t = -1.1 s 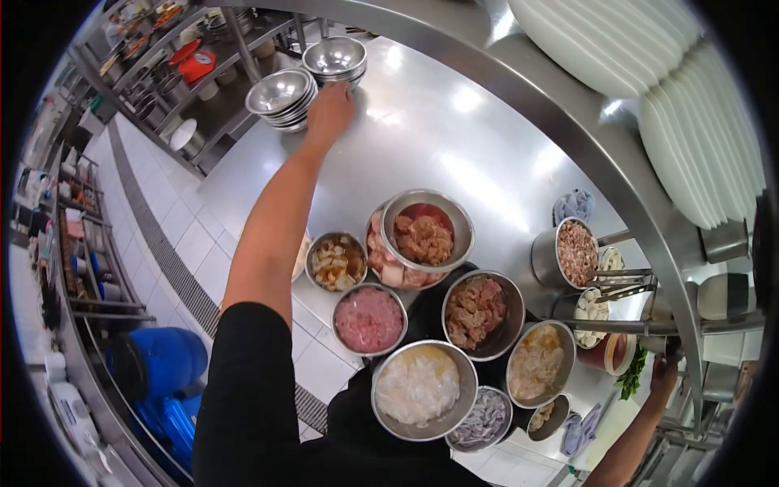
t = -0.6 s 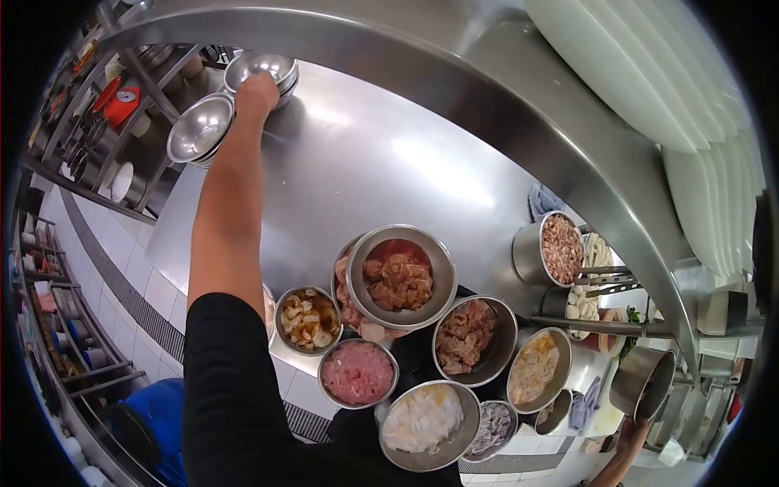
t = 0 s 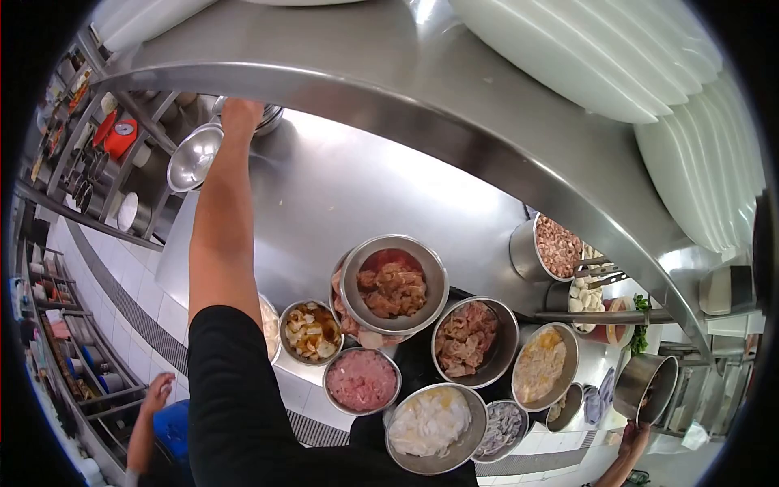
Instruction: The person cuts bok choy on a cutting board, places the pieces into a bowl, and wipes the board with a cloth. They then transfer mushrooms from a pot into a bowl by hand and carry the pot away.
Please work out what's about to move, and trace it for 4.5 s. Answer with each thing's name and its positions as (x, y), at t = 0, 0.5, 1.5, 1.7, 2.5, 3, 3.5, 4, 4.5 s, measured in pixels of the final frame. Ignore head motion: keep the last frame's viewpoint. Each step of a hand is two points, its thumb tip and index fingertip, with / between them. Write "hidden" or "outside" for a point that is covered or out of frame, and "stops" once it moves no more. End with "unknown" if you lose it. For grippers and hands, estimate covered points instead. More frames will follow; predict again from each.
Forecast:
deep steel pot: (645, 388) (645, 390) (663, 395) (667, 380) (667, 379) (667, 383) (670, 378) (665, 372) (668, 387)
small steel bowl: (250, 110) (453, 242) (644, 409) stops
left hand: (256, 95)/(252, 95) (222, 134)/(222, 127) (650, 403)/(653, 387) (658, 386)/(657, 377) (653, 380)/(672, 364) (651, 385)/(672, 373) (656, 380)/(676, 365) (656, 373)/(671, 354) (656, 388)/(673, 371)
right hand: (645, 420)/(640, 418) (640, 422)/(650, 418) (659, 416)/(653, 421) (673, 404)/(669, 406) (643, 393)/(649, 383) (643, 385)/(646, 379) (649, 391)/(651, 385) (642, 399)/(644, 395) (652, 375)/(652, 374)

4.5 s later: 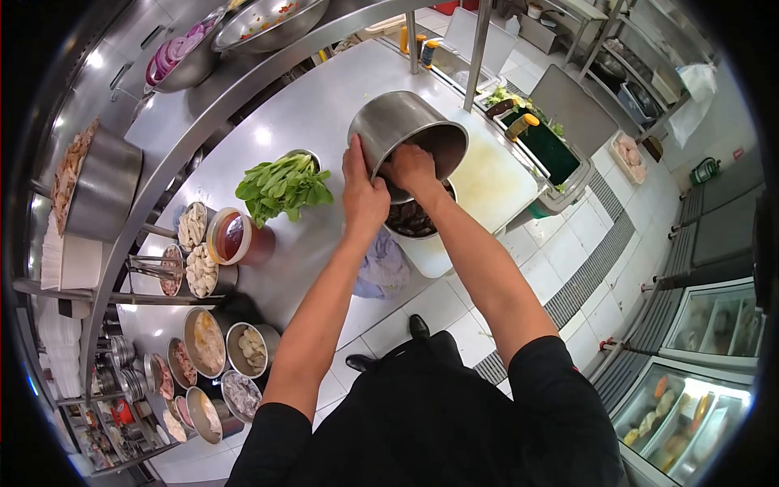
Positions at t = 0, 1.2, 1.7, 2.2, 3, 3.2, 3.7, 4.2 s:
deep steel pot: (408, 139) (353, 126) (296, 304) (281, 326) (196, 433) (194, 421) (179, 388) (304, 282)
small steel bowl: (416, 212) (416, 212) (418, 201) (332, 141) (193, 203) (191, 203) (183, 204) (171, 207)
left hand: (372, 179)/(348, 136) (329, 154)/(300, 132) (285, 340)/(279, 325) (278, 369)/(275, 356) (204, 458)/(204, 452) (201, 447)/(201, 440) (186, 419)/(183, 410) (284, 328)/(283, 316)
right hand: (378, 163)/(394, 155) (395, 197)/(393, 184) (450, 195)/(445, 188) (372, 132)/(373, 123) (202, 187)/(206, 191) (196, 187)/(201, 190) (361, 295)/(361, 278) (404, 315)/(401, 305)

